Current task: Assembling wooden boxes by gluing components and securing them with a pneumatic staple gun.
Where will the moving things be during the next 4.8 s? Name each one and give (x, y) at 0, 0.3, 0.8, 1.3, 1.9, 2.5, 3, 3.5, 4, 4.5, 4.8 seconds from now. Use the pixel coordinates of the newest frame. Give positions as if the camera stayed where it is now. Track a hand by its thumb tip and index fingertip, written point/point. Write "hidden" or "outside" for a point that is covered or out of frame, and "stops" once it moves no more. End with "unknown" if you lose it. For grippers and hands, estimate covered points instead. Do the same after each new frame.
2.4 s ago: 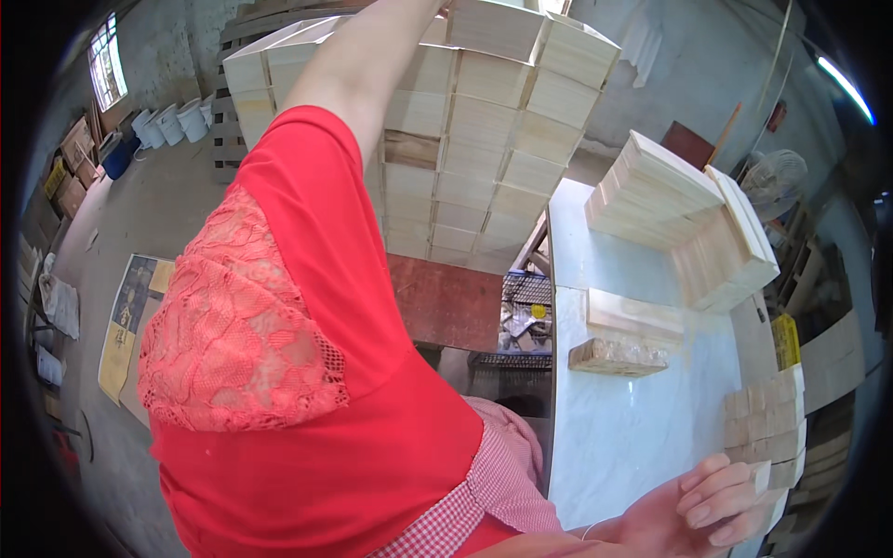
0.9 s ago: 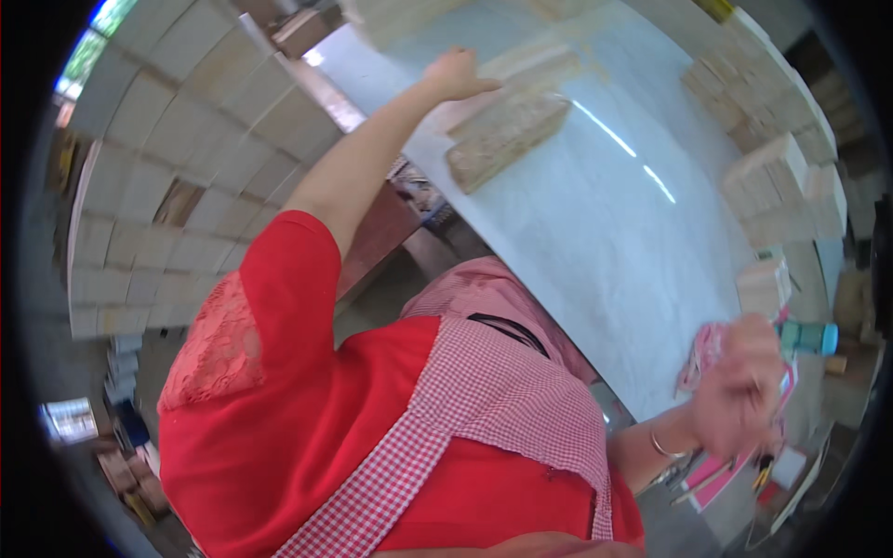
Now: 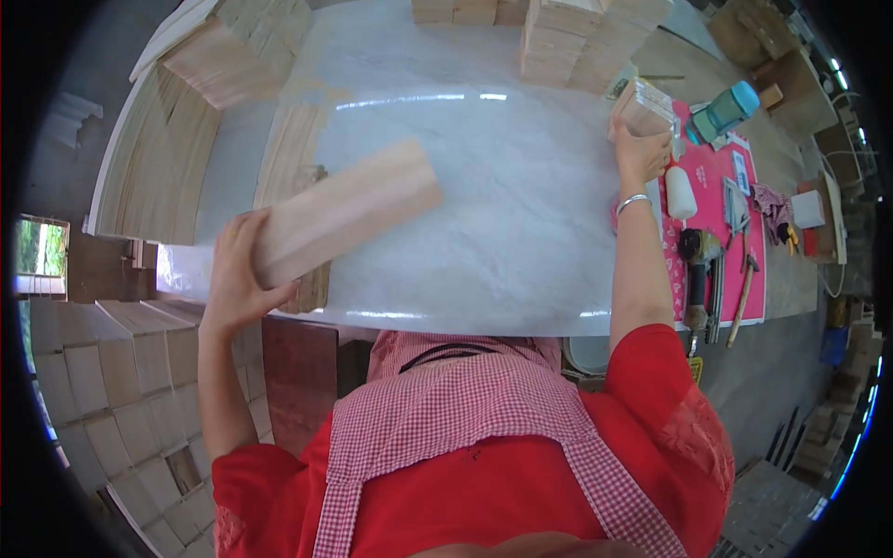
long pale wooden plank: (349, 212) (363, 236) (332, 237) (348, 208) (355, 213) (363, 248) (379, 256) (384, 254) stops
small square wooden end piece: (643, 116) (652, 132) (585, 233) (559, 247) (545, 251) (525, 260) (499, 244) (499, 247) (498, 250) stops
left hand: (285, 275)/(261, 207) (313, 279)/(296, 204) (430, 224)/(417, 189) (436, 262)/(442, 243) (523, 296)/(516, 257) (476, 277)/(477, 204) (491, 289)/(494, 208) (495, 283)/(495, 206) (495, 284)/(492, 209) (488, 284)/(491, 206) (483, 283)/(487, 206)
right hand: (619, 119)/(669, 134) (639, 128)/(675, 124) (587, 249)/(591, 206) (569, 256)/(570, 239) (515, 265)/(527, 230) (513, 265)/(523, 235) (473, 260)/(500, 217) (468, 261)/(497, 218) (468, 262)/(497, 218) (486, 304)/(510, 211) (474, 303)/(500, 208)

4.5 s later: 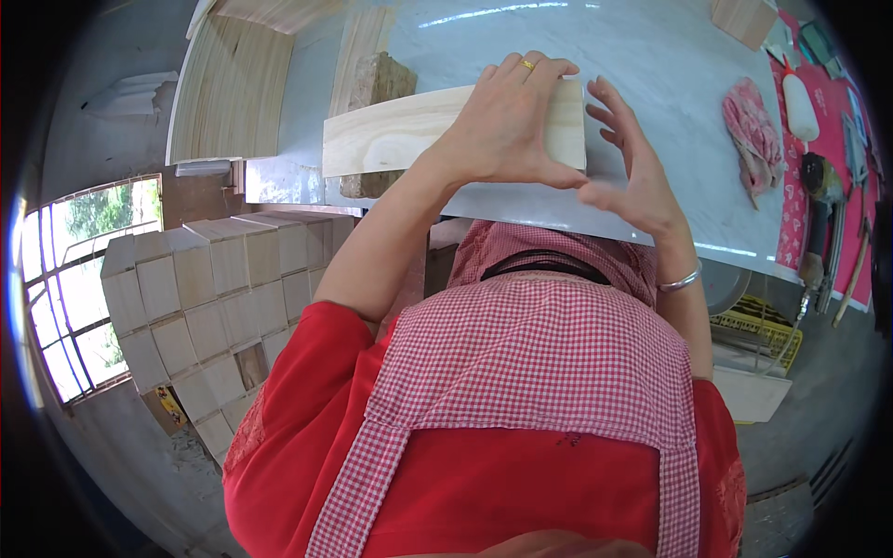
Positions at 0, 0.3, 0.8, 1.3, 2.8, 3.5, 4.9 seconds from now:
small square wooden end piece: (583, 133) (588, 134) (590, 147) (591, 160) hidden hidden (507, 206)
pneumatic staple gun: (819, 194) (819, 194) (819, 194) (819, 194) (819, 194) (824, 198) (719, 132)
left hand: (574, 169)/(571, 76) (569, 168)/(568, 78) (571, 164)/(569, 75) (568, 169)/(569, 78) (573, 162)/(582, 78) (589, 156)/(587, 73) (595, 155)/(579, 88)
right hand: (569, 190)/(598, 87) (554, 188)/(585, 82) (571, 257)/(591, 149) (724, 154)/(736, 131) (610, 223)/(600, 179) (827, 228)/(834, 234) (731, 199)/(740, 132)

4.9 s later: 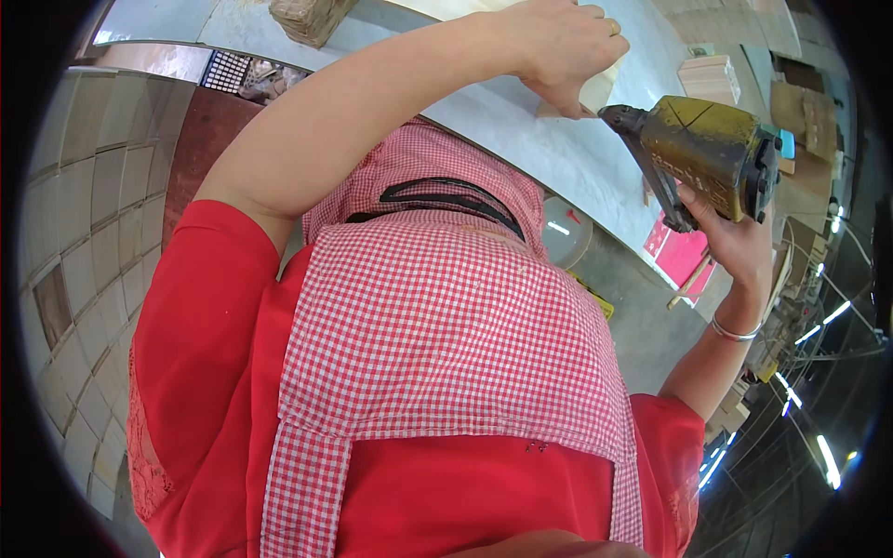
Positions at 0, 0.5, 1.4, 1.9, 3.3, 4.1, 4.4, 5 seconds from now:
long pale wooden plank: (460, 7) (460, 3) outside outside (557, 25) stops
small square wooden end piece: (550, 109) (552, 107) (564, 107) (570, 107) outside stops
pneumatic staple gun: (698, 151) (699, 147) (711, 91) (731, 191) (701, 236) stops
left hand: (580, 105)/(597, 50) (584, 105)/(600, 47) (563, 111)/(580, 43) (534, 41)/outside (634, 144)/(645, 127) (649, 118)/(638, 114) (655, 122)/(645, 123) (629, 114)/(619, 114)
right hand: (682, 193)/(704, 157) (678, 190)/(695, 161) (697, 124)/(701, 103) (711, 206)/(722, 200) (645, 163)/(671, 127) (599, 154)/(654, 99) (598, 146)/(653, 100) (581, 144)/(637, 99)

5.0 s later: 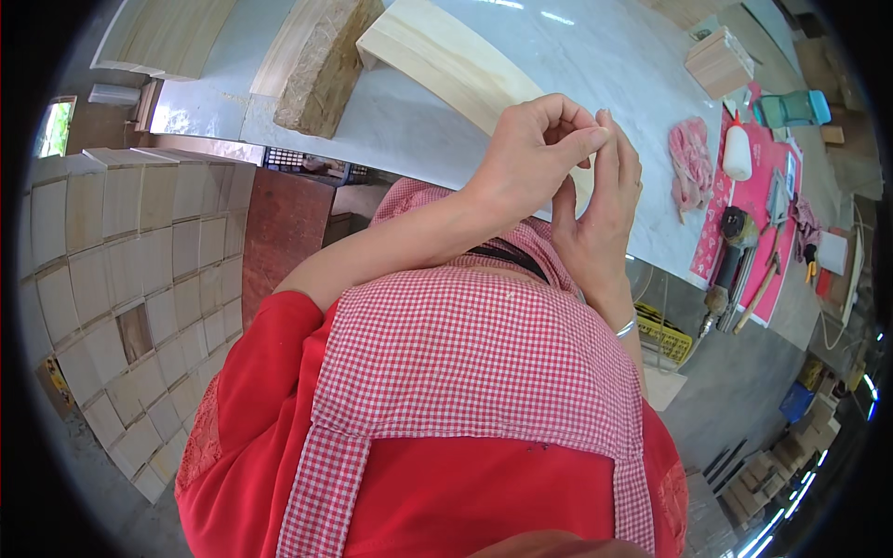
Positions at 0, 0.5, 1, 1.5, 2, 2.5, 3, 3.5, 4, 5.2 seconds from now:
left hand: (601, 135)/(597, 137) (596, 134)/(590, 150) (592, 127)/(577, 153) (574, 127)/(553, 155) (576, 131)/(553, 154) (560, 111)/(544, 122) (566, 183)/(563, 160) (548, 234)/(536, 220) (536, 150)/(522, 148) (376, 145)/(368, 167)
right hand: (574, 178)/(607, 116) (570, 183)/(601, 119) (567, 181)/(597, 117) (541, 194)/(574, 127) (543, 194)/(578, 131) (540, 200)/(576, 130) (552, 231)/(552, 185) (542, 280)/(550, 236) (551, 245)/(557, 204) (699, 91)/(688, 96)

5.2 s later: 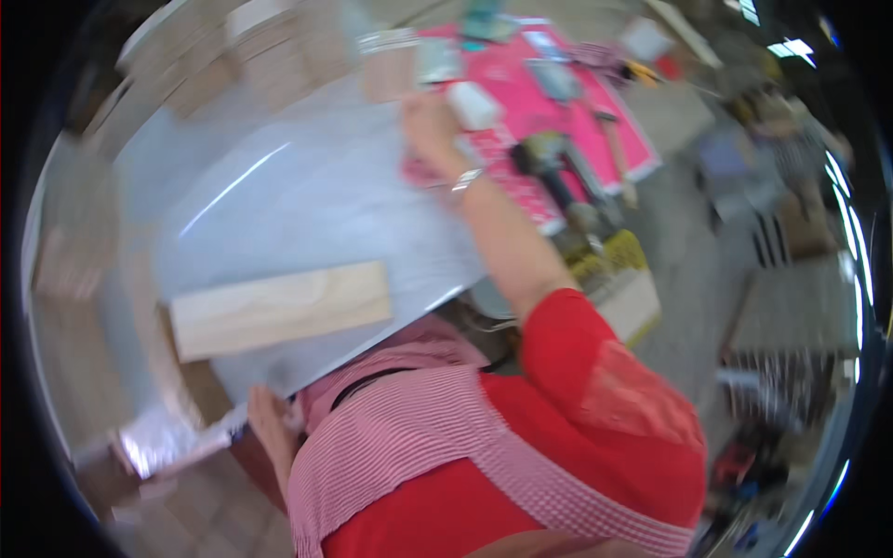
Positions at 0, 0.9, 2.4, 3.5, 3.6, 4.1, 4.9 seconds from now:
small square wooden end piece: hidden (417, 66) (416, 247) (370, 253) (369, 253) hidden hidden
left hand: (264, 385)/(274, 402) (281, 391)/(290, 414) (387, 310)/(365, 245) (376, 293)/(339, 218) (375, 293)/(338, 218) (371, 295)/(337, 222) (380, 290)/(342, 219)
right hand: (407, 104)/(408, 117) (391, 81)/(450, 65) (430, 267)/(416, 239) (373, 286)/(363, 230) (374, 286)/(363, 231) (373, 298)/(356, 216) (419, 327)/(403, 287)

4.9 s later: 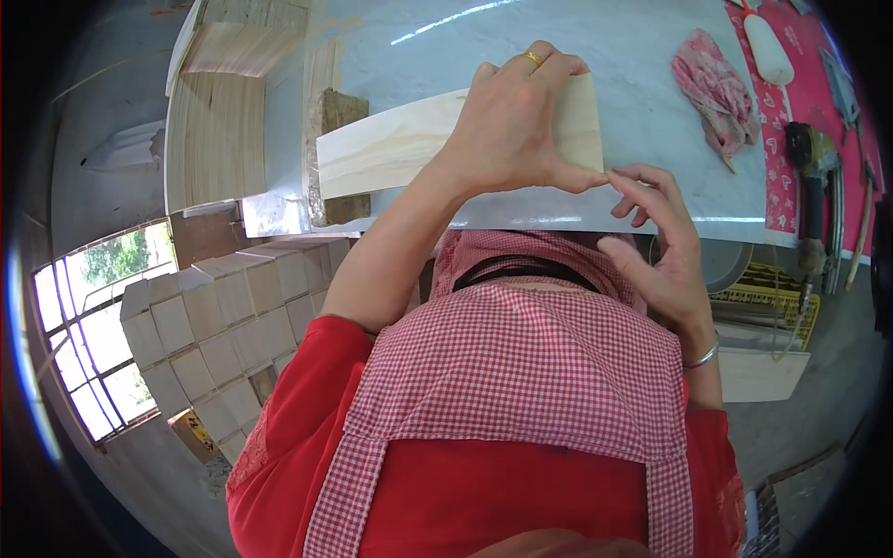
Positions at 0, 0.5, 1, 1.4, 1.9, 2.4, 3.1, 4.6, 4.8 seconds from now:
long pale wooden plank: (456, 137) (461, 134) (473, 112) (474, 102) (470, 106) (473, 107) (478, 113) (548, 149) (545, 137)
small square wooden end piece: hidden hidden (358, 190) (357, 188) (357, 188) (359, 188) (360, 190) (386, 170) (402, 150)
small square wooden end piece: hidden hidden hidden (588, 169) (588, 168) (588, 172) hidden (658, 122) (656, 115)
pneumatic staple gun: (812, 170) (808, 165) (830, 150) (763, 155) (738, 144) (737, 97) (687, 33) (769, 164) (769, 164)
left hand: (591, 174)/(580, 74) (598, 166)/(582, 74) (613, 162)/(594, 69) (601, 153)/(568, 64) (606, 162)/(582, 74) (608, 165)/(578, 77) (613, 160)/(580, 82) (553, 182)/(535, 123) (559, 172)/(537, 115)
right hand: (610, 240)/(618, 187) (800, 191)/(827, 178) (821, 178)/(830, 184) (767, 206)/(777, 139) (756, 205)/(757, 136) (745, 155)/(744, 95) (713, 90)/(711, 35) (767, 46)/(794, 71) unknown

